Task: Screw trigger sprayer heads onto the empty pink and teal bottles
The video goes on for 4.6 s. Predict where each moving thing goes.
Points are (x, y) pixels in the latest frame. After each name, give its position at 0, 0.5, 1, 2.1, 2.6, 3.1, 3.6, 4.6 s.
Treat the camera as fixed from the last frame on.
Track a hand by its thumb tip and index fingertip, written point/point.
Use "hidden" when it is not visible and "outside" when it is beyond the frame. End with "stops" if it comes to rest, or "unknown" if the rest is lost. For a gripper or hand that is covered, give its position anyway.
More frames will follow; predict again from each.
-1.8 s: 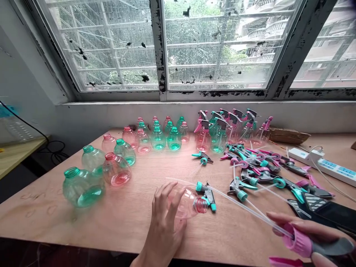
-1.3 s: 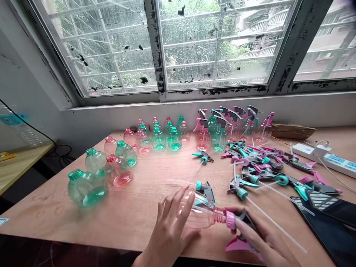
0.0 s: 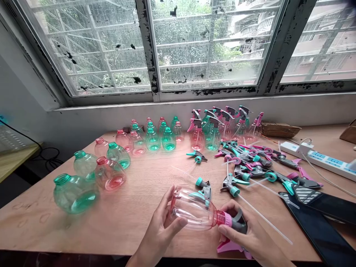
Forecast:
left hand: (184, 217)/(175, 186) (192, 239)/(175, 187) (192, 237)/(176, 187) (192, 241)/(175, 188) (192, 237)/(174, 187) (190, 236)/(174, 188) (188, 228)/(176, 187) (192, 236)/(176, 188)
right hand: (220, 225)/(221, 219) (222, 227)/(221, 220) (223, 221)/(221, 218) (222, 219)/(220, 219) (223, 219)/(221, 217) (224, 216)/(222, 217) (222, 218)/(221, 217) (224, 215)/(221, 215)

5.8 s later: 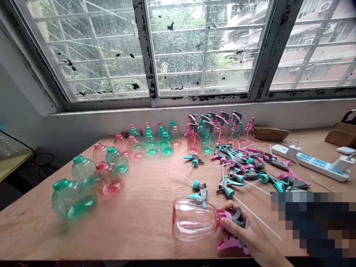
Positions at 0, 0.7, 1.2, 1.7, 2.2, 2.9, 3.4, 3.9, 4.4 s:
clear pink bottle: (195, 220) (194, 220) (194, 220) (195, 218) (199, 209) (192, 214) (192, 215) (194, 211) (194, 214)
right hand: (221, 217)/(220, 216) (220, 217)/(219, 215) (221, 216)/(220, 216) (220, 218)/(219, 219) (222, 209)/(222, 210) (219, 221)/(218, 219) stops

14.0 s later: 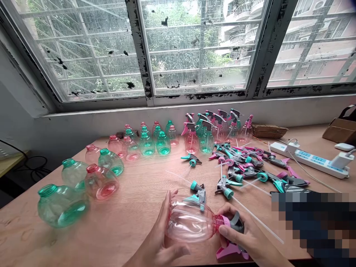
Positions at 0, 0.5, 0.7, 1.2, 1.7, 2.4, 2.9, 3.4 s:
left hand: (185, 249)/(169, 193) (185, 246)/(169, 192) (186, 242)/(173, 193) (186, 241)/(172, 193) (185, 239)/(171, 192) (188, 247)/(172, 191) (187, 244)/(172, 192) (187, 247)/(173, 193)

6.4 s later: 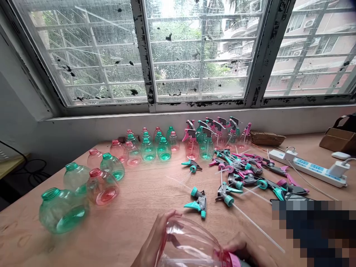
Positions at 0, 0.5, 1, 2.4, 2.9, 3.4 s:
clear pink bottle: (190, 248) (222, 166) (235, 135) hidden (222, 144) (223, 145)
pink and gray trigger sprayer head: hidden hidden (250, 125) hidden (231, 124) (232, 124)
pile of pink and teal sprayer heads: (245, 169) (245, 169) hidden (250, 174) (250, 174) (246, 175)
left hand: outside/(177, 212) (228, 180)/(223, 160) unknown

